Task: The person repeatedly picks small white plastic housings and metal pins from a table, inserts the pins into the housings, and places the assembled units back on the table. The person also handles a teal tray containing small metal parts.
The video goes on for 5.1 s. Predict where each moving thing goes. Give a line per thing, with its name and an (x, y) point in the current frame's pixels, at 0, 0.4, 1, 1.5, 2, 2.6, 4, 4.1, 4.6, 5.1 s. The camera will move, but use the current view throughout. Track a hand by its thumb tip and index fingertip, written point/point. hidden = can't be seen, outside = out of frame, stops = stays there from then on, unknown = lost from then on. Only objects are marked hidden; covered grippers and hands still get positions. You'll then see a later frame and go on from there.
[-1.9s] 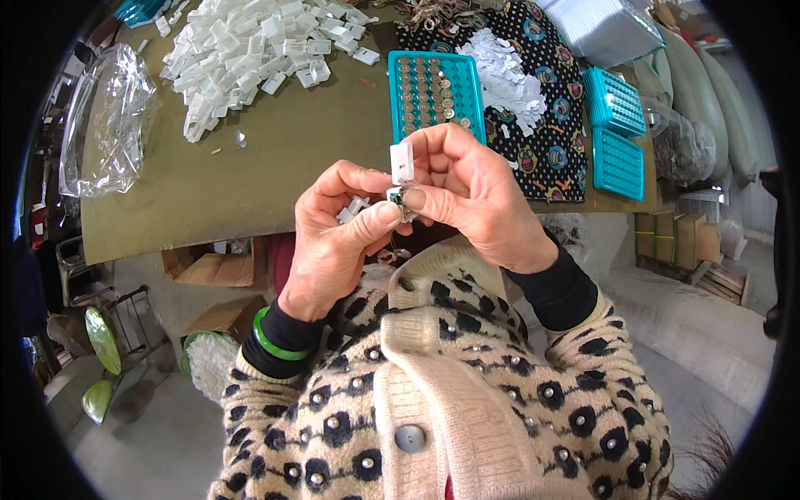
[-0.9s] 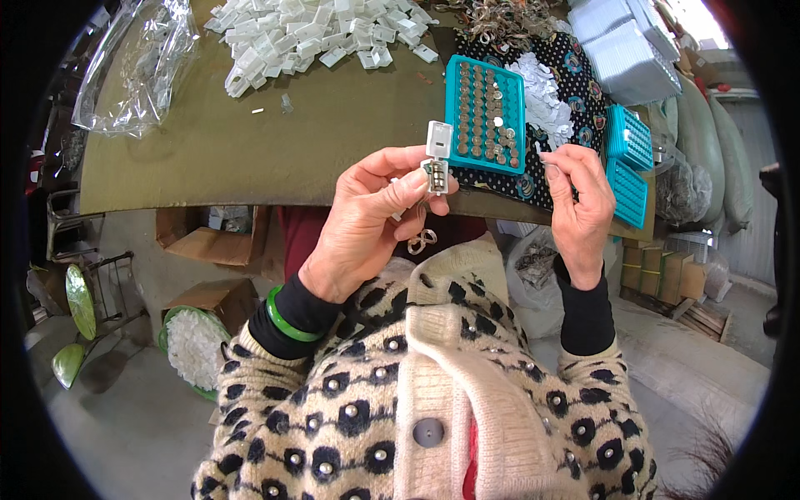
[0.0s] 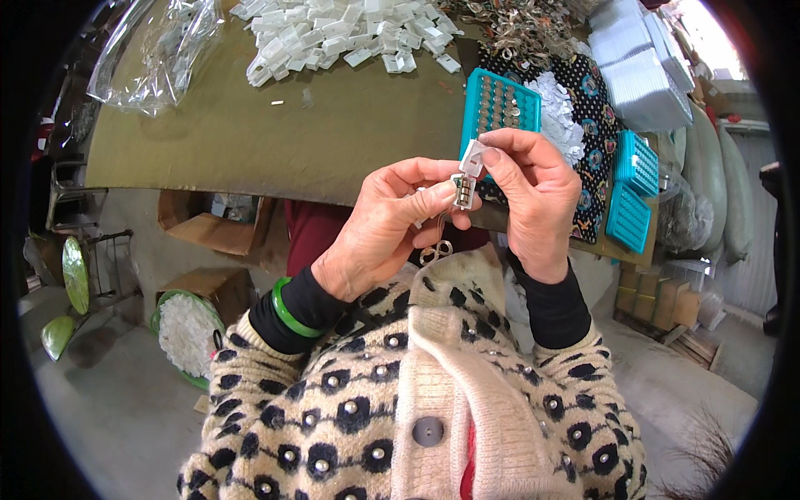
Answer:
white hinged plastic housing with batteries and wire: (469, 175) (480, 175) (484, 179) (493, 182) (482, 181) (468, 178) (470, 180) (470, 181) stops
small white plastic tab: (479, 150) (506, 158) (548, 165) stops
small closed white plastic housing: hidden hidden hidden (456, 192) (441, 192) (426, 190) (429, 191) (430, 192) (441, 195) (438, 194)
left hand: (449, 186)/(463, 166) (463, 183)/(473, 168) (466, 189)/(477, 172) (474, 190)/(486, 175) (460, 189)/(475, 173) (448, 185)/(461, 171) (452, 188)/(462, 175) (452, 189)/(463, 176) (462, 193)/(472, 181) unknown
right hand: (489, 149)/(486, 133) (520, 153)/(518, 150) (551, 182)/(553, 181) (563, 185)/(562, 180) (558, 189)/(562, 189) (559, 186)/(563, 188) (560, 193)/(565, 191) (560, 194)/(564, 192) (565, 196)/(572, 203) (563, 194)/(577, 192)

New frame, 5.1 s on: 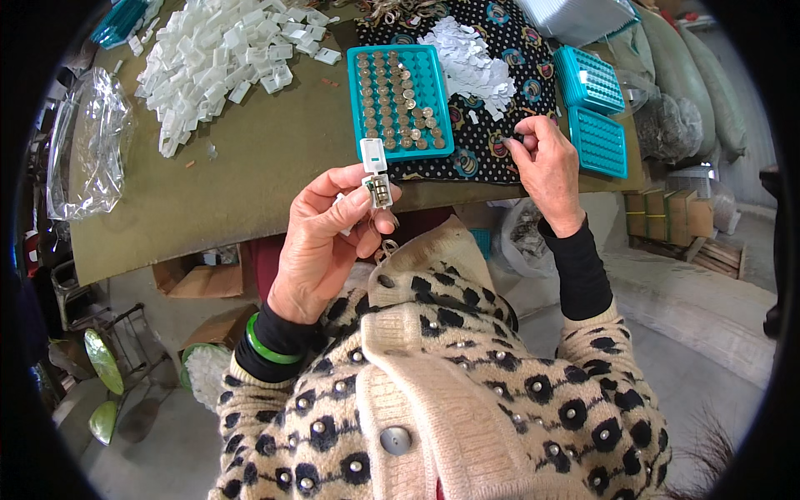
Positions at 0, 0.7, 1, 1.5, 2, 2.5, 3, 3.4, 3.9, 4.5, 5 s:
right hand: (510, 141)/(524, 134) (510, 143)/(513, 143) (513, 146)/(517, 144) (514, 145)/(515, 143) (518, 140)/(518, 136) (514, 147)/(512, 140) (522, 163)/(523, 160) (517, 153)/(520, 154) (521, 142)/(521, 140) stops

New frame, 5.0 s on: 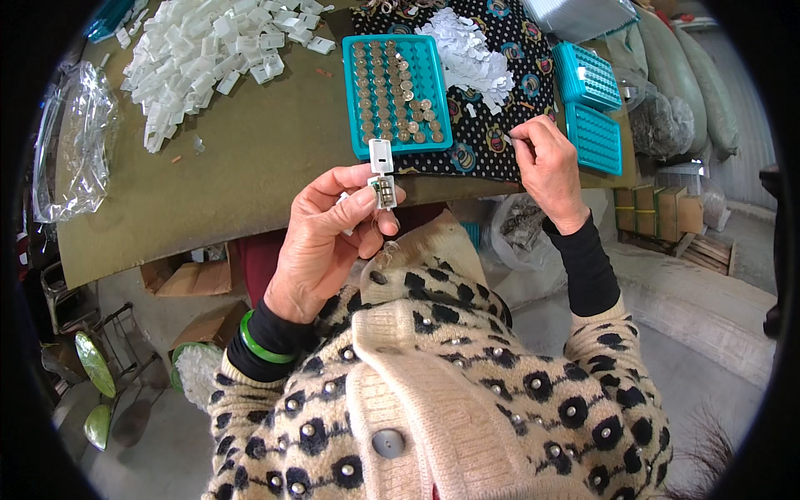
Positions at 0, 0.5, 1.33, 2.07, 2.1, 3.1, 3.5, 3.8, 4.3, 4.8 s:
white hinged plastic housing with batteries and wire: (384, 175) (386, 175) (387, 175) (382, 179) (381, 179) (373, 184) (366, 176) (363, 172) (372, 187) (336, 174)
small closed white plastic housing: (344, 197) (347, 198) (349, 197) (341, 202) (341, 202) (329, 213) (319, 203) (324, 202) (315, 196) (305, 190)
left hand: (363, 189)/(374, 173) (367, 189)/(378, 173) (367, 189)/(379, 172) (360, 195)/(373, 176) (360, 195)/(372, 177) (354, 204)/(368, 180) (345, 190)/(359, 164) (357, 181)/(356, 160) (350, 169)/(356, 180) (323, 181)/(323, 162)
right hand: (519, 139)/(520, 136) (519, 141)/(521, 136) (521, 135)/(524, 132) (511, 131)/(511, 125) (510, 131)/(510, 126) (489, 167)/(468, 153) (380, 145)/(367, 131) (376, 153)/(360, 142) (358, 194)/(355, 161) (479, 116)/(473, 101)

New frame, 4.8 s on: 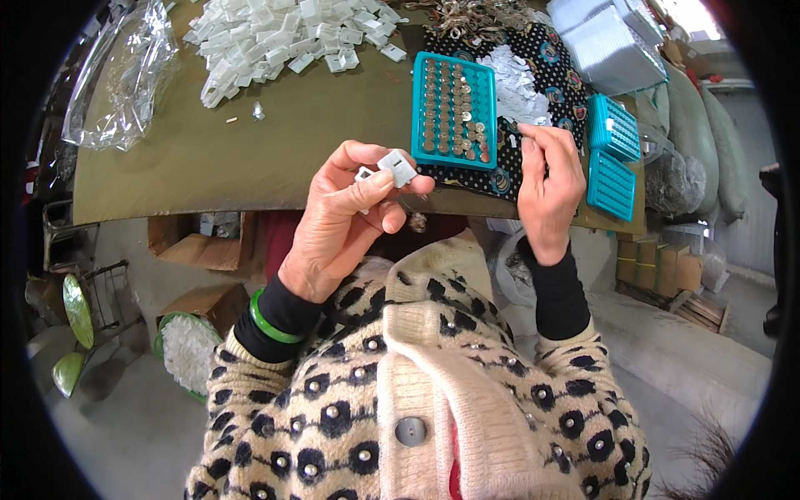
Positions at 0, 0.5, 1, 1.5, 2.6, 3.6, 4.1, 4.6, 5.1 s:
white hinged plastic housing with batteries and wire: (398, 169) (408, 176) (403, 177) (413, 178) (383, 185) hidden hidden hidden hidden
small circuit board with metal clip and wire: hidden hidden hidden hidden hidden hidden outside (378, 60) (360, 106)
small closed white plastic housing: (365, 176) (362, 183) (358, 183) (366, 181) (344, 176) hidden hidden hidden hidden
left hand: (385, 172)/(387, 155) (386, 174)/(403, 152) (380, 170)/(398, 152) (391, 169)/(405, 157) (386, 159)/(381, 156) (323, 152)/(321, 143) (329, 154)/(330, 147) (339, 79)/(346, 60) (359, 111)/(364, 102)
right hand: (521, 147)/(518, 132) (519, 144)/(519, 143) (429, 168)/(430, 163) (430, 174)/(433, 168) (473, 204)/(476, 198) (467, 7)/(477, 17) outside (387, 64)/(390, 56) (382, 123)/(387, 98)

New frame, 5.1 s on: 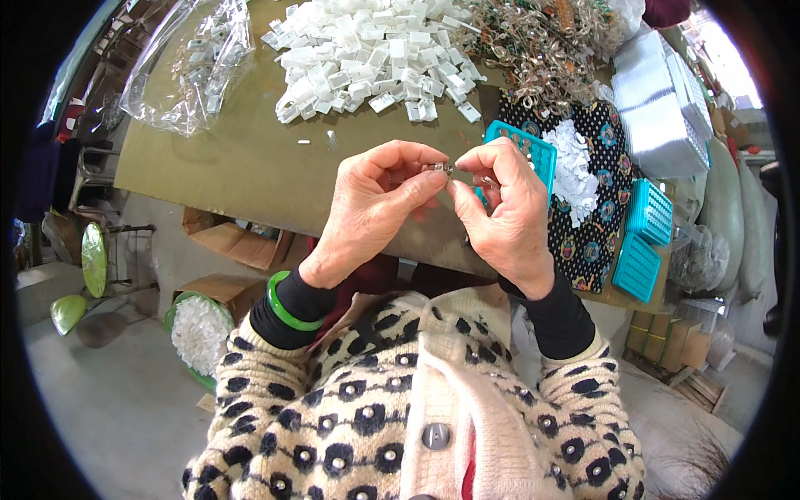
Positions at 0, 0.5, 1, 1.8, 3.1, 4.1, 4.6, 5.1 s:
small circuit board with metal clip and wire: (440, 167) (455, 194) (446, 210) (412, 201) (405, 239) (444, 198) (447, 187) (436, 188)
white hinged plastic housing: hidden hidden hidden hidden hidden (359, 134) (428, 176) (419, 172)
left hand: (439, 174)/(443, 164) (435, 190)/(435, 190) (423, 199)/(432, 214) (383, 192)/(403, 203) (392, 219)/(395, 232) (324, 130)/(334, 120) (428, 191)/(427, 148) (407, 189)/(422, 167)
right hand: (456, 187)/(467, 168) (474, 202)/(478, 197) (461, 215)/(466, 207) (434, 209)/(437, 207) (423, 230)/(419, 224) (447, 209)/(450, 203) (458, 196)/(461, 189) (448, 196)/(448, 191)

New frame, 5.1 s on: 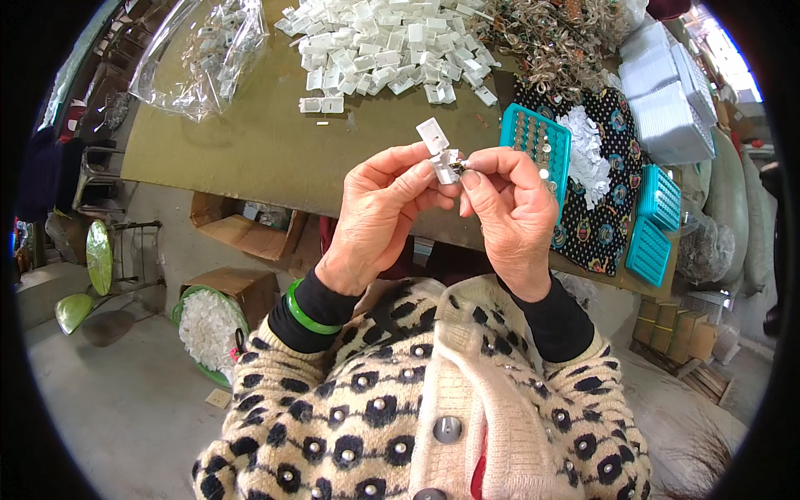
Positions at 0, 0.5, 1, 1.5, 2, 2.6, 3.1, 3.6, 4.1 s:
small circuit board with metal clip and wire: (459, 165) (445, 164) (432, 160) (448, 155) (470, 168) (459, 174) (446, 176) (447, 182) (456, 208)
white hinged plastic housing: (440, 151) (430, 154) (422, 147) (442, 145) (466, 162) (449, 160) (435, 162) (437, 165) (456, 198)
left hand: (429, 167)/(442, 146) (424, 183)/(423, 156) (424, 178)/(416, 157) (439, 165)/(430, 152) (465, 187)/(462, 171) (446, 179)/(436, 172) (435, 180)/(433, 165) (437, 186)/(436, 152) (458, 208)/(462, 196)
right hand: (471, 173)/(471, 168) (459, 170)/(456, 168) (445, 183)/(447, 175) (471, 174)/(462, 166) (472, 168)/(480, 161) (471, 194)/(482, 194) (462, 190)/(471, 193) (463, 204)/(462, 200) (556, 185)/(562, 176)

